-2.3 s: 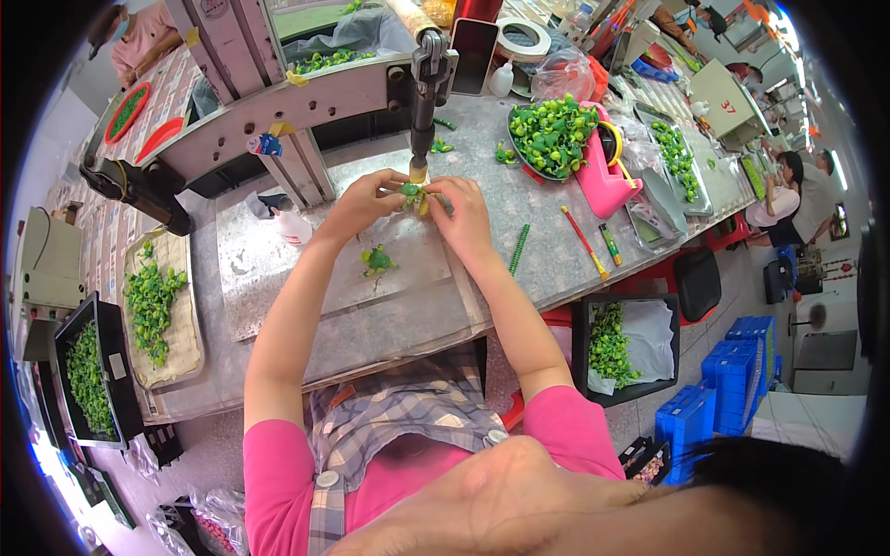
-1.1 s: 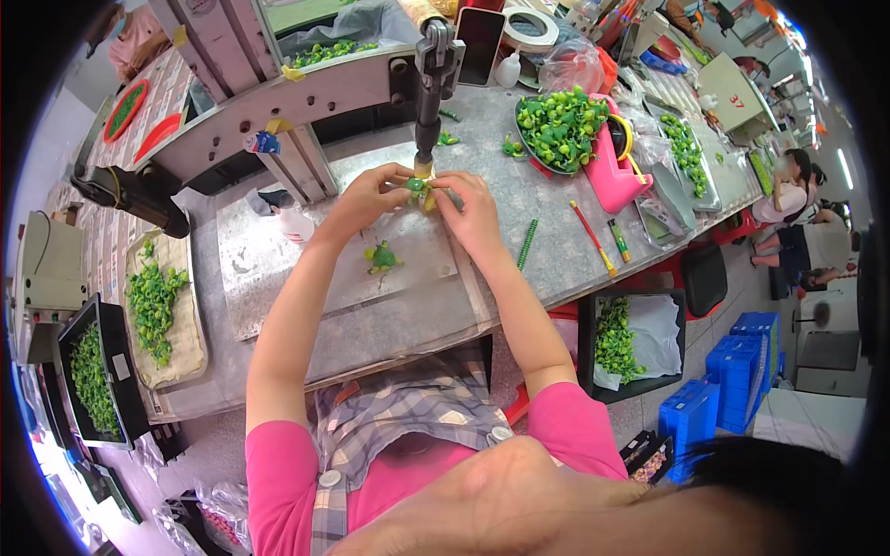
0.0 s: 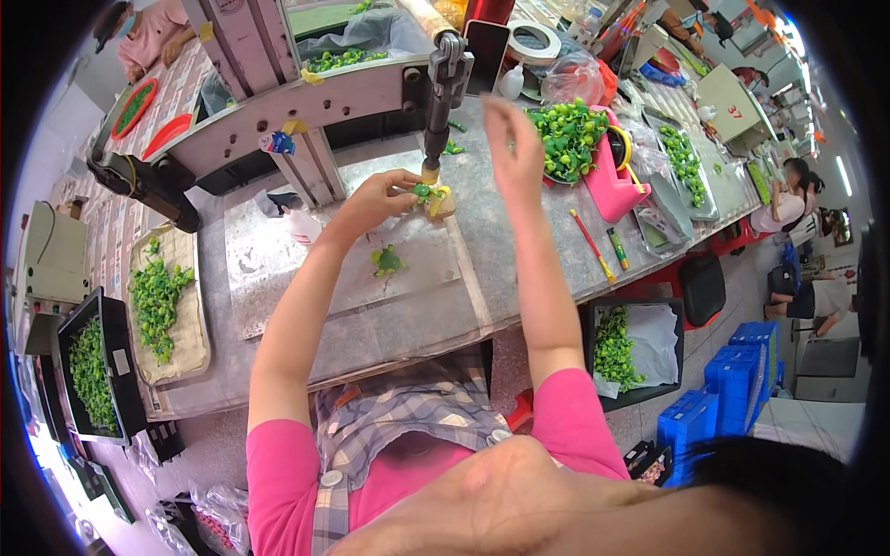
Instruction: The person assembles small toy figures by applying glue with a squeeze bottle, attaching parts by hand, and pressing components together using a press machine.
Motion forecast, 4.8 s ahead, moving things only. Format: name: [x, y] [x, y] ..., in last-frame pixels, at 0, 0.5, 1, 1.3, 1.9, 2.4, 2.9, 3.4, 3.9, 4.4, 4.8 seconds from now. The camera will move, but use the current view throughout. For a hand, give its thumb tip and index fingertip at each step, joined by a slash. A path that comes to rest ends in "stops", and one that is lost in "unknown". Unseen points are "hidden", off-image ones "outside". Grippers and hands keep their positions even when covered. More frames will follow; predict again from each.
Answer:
green toy frog figure: [385, 261] [385, 261] [385, 261] [385, 261] [385, 261] [385, 261] [397, 266] [397, 294] [397, 299] [498, 74] hidden
press lever with white handle: [426, 15] [549, 40] [532, 115] [512, 41] [493, 171] [480, 177] stops
left hand: [415, 199]/[423, 185] [423, 198]/[433, 182] [419, 200]/[428, 185] [416, 201]/[422, 187] [414, 203]/[418, 190] [407, 201]/[408, 181] [397, 283]/[399, 253] [394, 316]/[384, 267] [391, 319]/[376, 264] [354, 306]/[348, 276] [240, 330]/[234, 316]
right hand: [481, 118]/[481, 104] [524, 32]/outside [502, 122]/[530, 80] [485, 8]/outside [484, 227]/[506, 206] [603, 284]/[526, 216] [466, 277]/[459, 266] [423, 300]/[420, 289] [425, 302]/[422, 294] [508, 81]/[503, 76] [502, 138]/[497, 133]

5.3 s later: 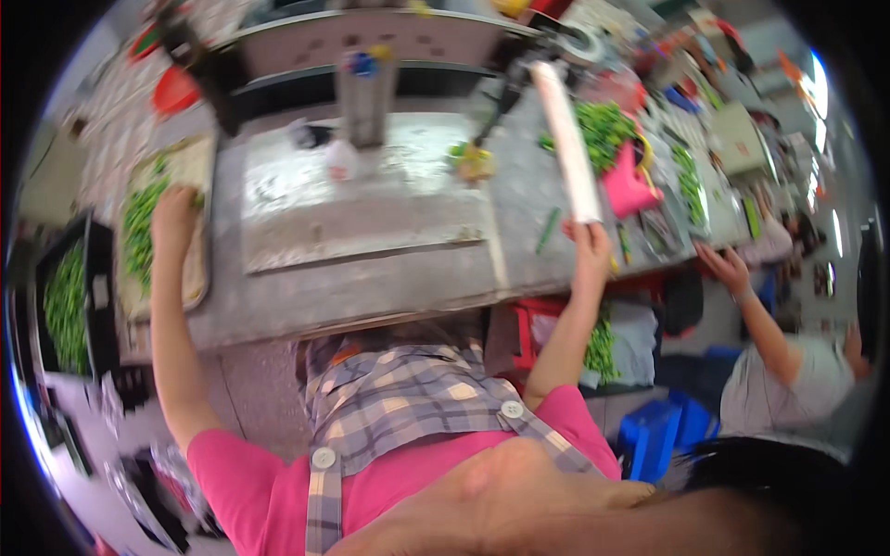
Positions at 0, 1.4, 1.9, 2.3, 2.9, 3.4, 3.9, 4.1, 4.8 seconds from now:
green toy frog figure: hidden [355, 240] [389, 244] [395, 261] [381, 256] [379, 254] [376, 256] [355, 254] [306, 249]
white glue squeeze bottle: [341, 160] [369, 156] [424, 250] [434, 246] [466, 258] [452, 263] [468, 248] [434, 187] [312, 158]
left hand: [193, 205]/[193, 195] [352, 254]/[341, 218] [380, 258]/[369, 235] [391, 274]/[390, 245] [382, 273]/[365, 258] [383, 273]/[367, 260] [380, 273]/[364, 261] [363, 269]/[346, 259] [300, 261]/[288, 252]
right hand: [580, 221]/[575, 216] [362, 172]/[372, 150] [436, 258]/[418, 237] [436, 257]/[433, 231] [458, 277]/[483, 245] [432, 275]/[461, 249] [450, 256]/[475, 236] [419, 202]/[433, 173] [311, 176]/[322, 148]

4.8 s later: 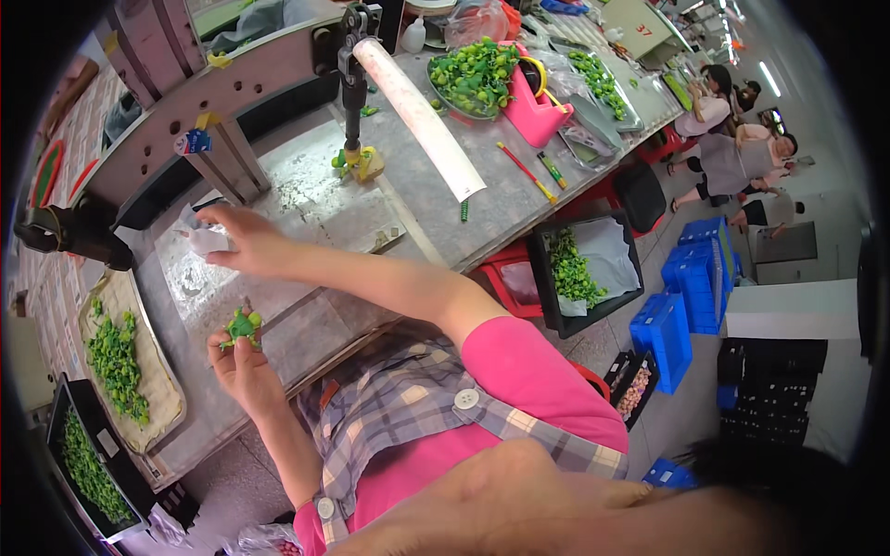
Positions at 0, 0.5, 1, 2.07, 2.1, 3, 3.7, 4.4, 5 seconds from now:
green toy frog figure: [242, 327] [266, 295] [299, 285] [328, 282] [326, 284] [321, 287] [328, 281] [336, 270] [347, 269]
green ribbed stick tool: [464, 208] [465, 215] [442, 209] [370, 278] [367, 282] [363, 289] [374, 294] [380, 288] [380, 283]
left hand: [242, 340]/[228, 337] [258, 305]/[246, 300] [302, 301]/[285, 299] [335, 301]/[318, 296] [335, 301]/[317, 297] [331, 301]/[312, 292] [333, 298]/[317, 275] [340, 283]/[329, 268] [352, 281]/[341, 263]
right hand: [215, 257]/[212, 227] [478, 189]/[469, 177] [432, 218]/[428, 205] [349, 289]/[346, 273] [346, 293]/[343, 277] [344, 295]/[338, 279] [349, 291]/[346, 275] [354, 284]/[353, 266] [359, 277]/[364, 264]

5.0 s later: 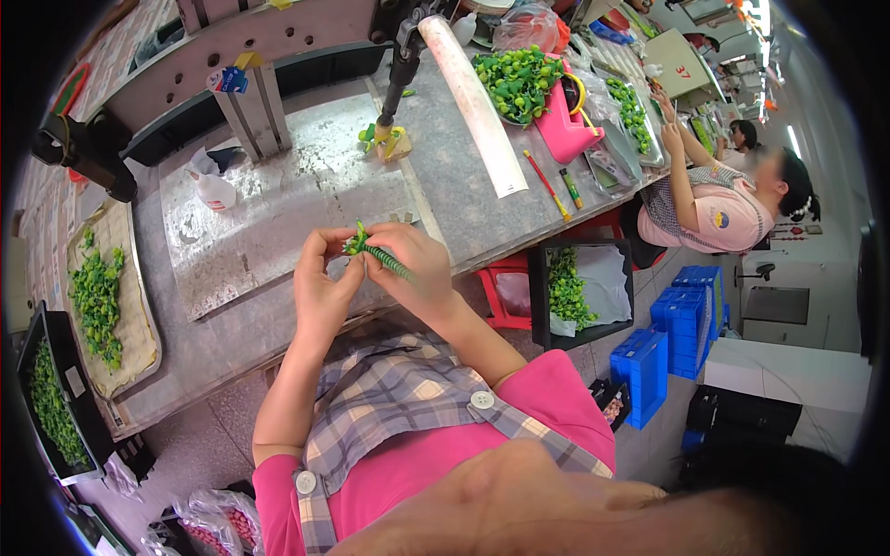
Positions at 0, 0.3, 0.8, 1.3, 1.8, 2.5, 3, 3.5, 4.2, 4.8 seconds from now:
green toy frog figure: [374, 136] [374, 136] [374, 136] [374, 136] [374, 136] [374, 136] [374, 136] [373, 136] [342, 202] [342, 202]
green toy frog figure: [356, 243] [368, 243] [374, 253] [372, 253] [373, 256] [337, 241] [324, 233] [314, 189] [352, 131] [376, 134]
green ribbed stick tool: [391, 263] [421, 255] [466, 211] [464, 202] stops
press lever with white handle: [476, 104] [476, 104] [476, 104] [476, 104] [476, 104] [469, 103] outside hidden hidden outside
left hand: [358, 257]/[351, 237] [361, 256]/[355, 236] [364, 261]/[365, 236] [364, 264]/[364, 238] [374, 275]/[369, 236] [334, 251]/[334, 228] [328, 242]/[322, 215] [313, 196]/[300, 176] [346, 142]/[343, 115] [362, 129]/[369, 123]
right hand: [368, 253]/[376, 242] [387, 240]/[391, 226] [479, 195]/[470, 180] [379, 272]/[378, 240] [382, 273]/[383, 244] [437, 104]/[472, 65] outside [389, 142]/[396, 134] [384, 176]/[385, 163] [393, 141]/[397, 136]

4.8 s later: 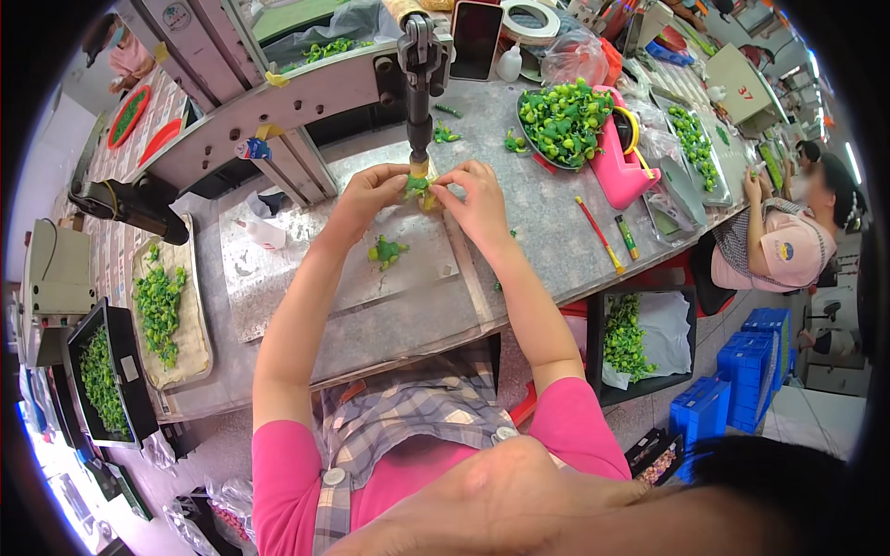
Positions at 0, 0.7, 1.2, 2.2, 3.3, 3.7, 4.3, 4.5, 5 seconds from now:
green toy frog figure: [385, 252] [385, 252] [385, 252] [385, 252] [385, 252] [390, 249] [404, 289] [403, 292] [483, 221]
press lever with white handle: [403, 7] [403, 7] [403, 7] [403, 7] [466, 163] [488, 166] stops
left hand: [405, 179]/[415, 171] [414, 189]/[414, 176] [412, 186]/[413, 175] [414, 188]/[416, 175] [414, 192]/[418, 175] [388, 256]/[382, 229] [398, 311]/[396, 269] [395, 316]/[393, 273] [355, 315]/[338, 267]
right hand: [437, 190]/[441, 185] [436, 191]/[443, 187] [437, 187]/[443, 185] [441, 185]/[447, 180] [460, 295]/[473, 244] [535, 268]/[529, 249] [431, 302]/[430, 285] [429, 304]/[428, 288] [508, 223]/[508, 222]

